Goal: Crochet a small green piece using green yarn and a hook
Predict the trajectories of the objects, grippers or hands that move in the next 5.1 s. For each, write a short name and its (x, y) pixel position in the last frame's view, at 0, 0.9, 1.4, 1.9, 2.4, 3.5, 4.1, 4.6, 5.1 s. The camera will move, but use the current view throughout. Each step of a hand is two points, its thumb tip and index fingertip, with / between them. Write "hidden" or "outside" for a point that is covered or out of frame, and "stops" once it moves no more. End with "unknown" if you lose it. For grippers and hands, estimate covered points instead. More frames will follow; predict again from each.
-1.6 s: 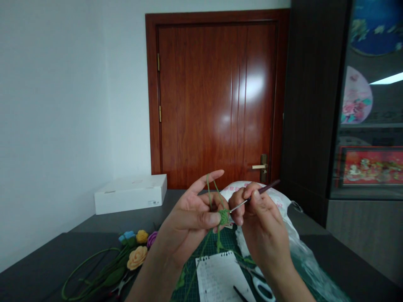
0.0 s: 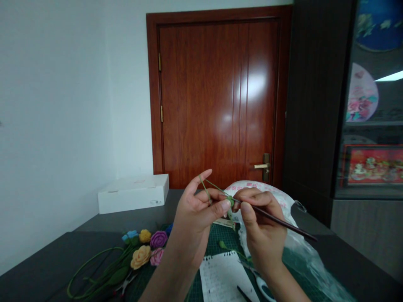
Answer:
crochet hook with dark red handle: (268, 215) (249, 193) (274, 208) (260, 195) (275, 191) (287, 201) (289, 204) (291, 240) (257, 245)
small green crochet piece: (230, 202) (229, 209) (234, 214) (231, 208) (230, 207) (229, 208) (229, 209) (235, 207) (235, 202)
left hand: (233, 201)/(210, 171) (231, 209)/(217, 165) (238, 216)/(230, 176) (236, 212)/(226, 175) (234, 207)/(225, 177) (231, 210)/(226, 179) (232, 209)/(227, 181) (234, 206)/(225, 178) (235, 201)/(217, 174)
right hand: (243, 202)/(245, 207) (239, 188)/(239, 204) (256, 205)/(254, 207) (245, 196)/(241, 199) (261, 192)/(254, 196) (261, 201)/(255, 203) (261, 204)/(255, 204) (252, 221)/(243, 217) (236, 212)/(234, 216)

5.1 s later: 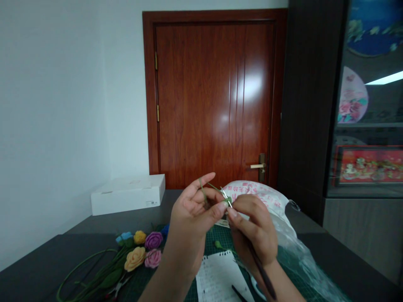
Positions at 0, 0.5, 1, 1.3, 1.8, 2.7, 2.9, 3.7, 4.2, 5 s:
crochet hook with dark red handle: (249, 245) (250, 190) (266, 246) (261, 195) (261, 191) (267, 220) (253, 227) (259, 235) (258, 194) (267, 190)
small green crochet piece: (229, 202) (224, 212) (232, 211) (226, 216) (226, 208) (222, 197) (224, 198) (225, 201) (227, 218) (225, 207)
left hand: (228, 201)/(211, 174) (227, 214)/(220, 179) (235, 212)/(227, 179) (226, 215)/(230, 186) (230, 211)/(227, 188) (223, 199)/(211, 177) (226, 200)/(216, 181) (229, 204)/(220, 179) (229, 217)/(231, 200) (229, 210)/(226, 196)
right hand: (229, 212)/(227, 216) (246, 187)/(239, 200) (236, 214)/(235, 219) (259, 192)/(251, 199) (250, 193)/(243, 196) (238, 206)/(238, 207) (233, 210)/(231, 216) (231, 206)/(231, 210) (257, 190)/(249, 200) (255, 193)/(248, 196)

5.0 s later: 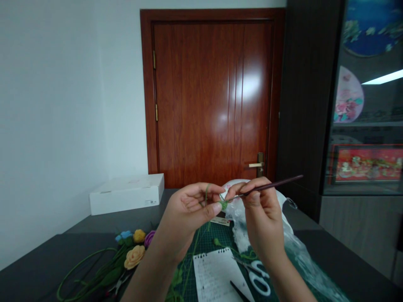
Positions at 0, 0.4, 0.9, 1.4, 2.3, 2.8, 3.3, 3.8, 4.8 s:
crochet hook with dark red handle: (263, 187) (263, 246) (243, 242) (241, 189) (248, 190) (238, 187) (253, 188) (257, 189) hidden
small green crochet piece: (223, 205) (222, 206) (224, 198) (224, 207) (225, 210) (232, 201) (256, 188) (261, 187) (251, 192)
ball of green yarn: hidden hidden hidden hidden hidden outside (178, 249) (183, 223) (183, 223)
left hand: (226, 207)/(223, 194) (228, 207)/(224, 191) (223, 200)/(218, 183) (227, 212)/(222, 203) (227, 214)/(205, 214) (207, 197)/(203, 199) unknown
right hand: (252, 190)/(245, 194) (232, 212)/(226, 217) (227, 208)/(221, 211) (236, 184)/(236, 202) (240, 189)/(234, 199) (237, 185)/(235, 190) (251, 174)/(256, 180) (254, 174)/(261, 179) (243, 178)/(249, 183)

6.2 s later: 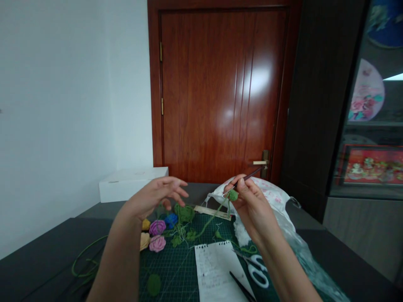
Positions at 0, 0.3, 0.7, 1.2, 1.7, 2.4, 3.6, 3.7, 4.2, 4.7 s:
crochet hook with dark red handle: (244, 179) (240, 180) (243, 181) (247, 179) (249, 180) (250, 183) (287, 216) (278, 233) (265, 207) (269, 191)
small green crochet piece: (233, 195) (230, 195) (227, 193) (232, 193) (235, 190) (231, 193) (228, 195) (229, 196) (229, 196) (224, 195)
left hand: (184, 186)/(188, 188) (191, 195)/(193, 188) (221, 204)/(217, 201) (185, 189)/(188, 184) (216, 196)/(213, 163) (231, 195)/(225, 171) (232, 197)/(224, 173) (232, 197)/(223, 173) (236, 199)/(223, 171) (230, 198)/(214, 159)
right hand: (238, 178)/(235, 185) (235, 178)/(233, 184) (237, 179)/(234, 183) (241, 176)/(237, 182) (246, 177)/(242, 180) (245, 180)/(240, 184) (247, 202)/(241, 201) (238, 205)/(233, 207) (237, 197)/(238, 200) (250, 189)/(244, 193)

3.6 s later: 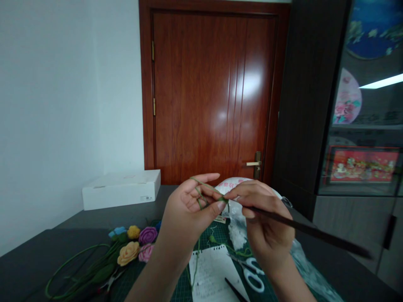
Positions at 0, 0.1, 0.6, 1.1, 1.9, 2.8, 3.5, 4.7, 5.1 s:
crochet hook with dark red handle: (286, 221) (278, 241) (263, 212) (266, 194) (275, 206) (271, 185) (261, 223) (269, 236) (248, 192)
small green crochet piece: (224, 200) (225, 201) (225, 200) (220, 200) (230, 207) (226, 201) (227, 203) (229, 211) (221, 214)
left hand: (228, 202)/(219, 177) (228, 202)/(218, 176) (232, 204)/(218, 175) (225, 203)/(209, 162) (235, 211)/(230, 175) (232, 206)/(222, 179) (235, 207)/(224, 178) (231, 213)/(227, 178) (225, 219)/(228, 183)
right hand: (244, 208)/(238, 207) (235, 211)/(230, 213) (233, 202)/(234, 205) (246, 193)/(240, 197) (256, 202)/(252, 204) (258, 187)/(251, 189) (234, 210)/(234, 212) (235, 210)/(232, 213) (249, 187)/(241, 198)

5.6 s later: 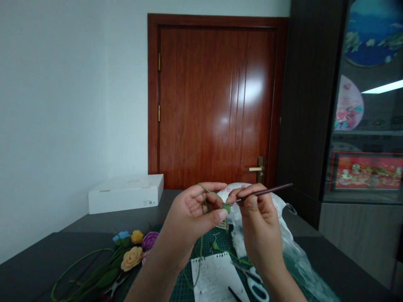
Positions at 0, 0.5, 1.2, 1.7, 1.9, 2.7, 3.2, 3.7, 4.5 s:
crochet hook with dark red handle: (261, 193) (284, 214) (251, 248) (260, 192) (241, 194) (262, 198) (264, 193) (283, 201) (260, 230)
small green crochet piece: (226, 208) (225, 207) (224, 201) (224, 210) (225, 213) (229, 219) (229, 209) stops
left hand: (233, 214)/(226, 188) (230, 209)/(224, 187) (230, 202)/(220, 182) (228, 211)/(224, 183) (227, 213)/(225, 184) (232, 219)/(237, 190) (233, 213)/(229, 190) (233, 213)/(228, 194) (236, 212)/(228, 186)
right hand: (248, 195)/(242, 197) (246, 210)/(241, 211) (232, 214)/(229, 221) (249, 191)/(243, 205) (238, 189)/(235, 203) (260, 193)/(253, 203) (251, 194)/(244, 197) (257, 202)/(250, 204) (235, 214)/(238, 218)

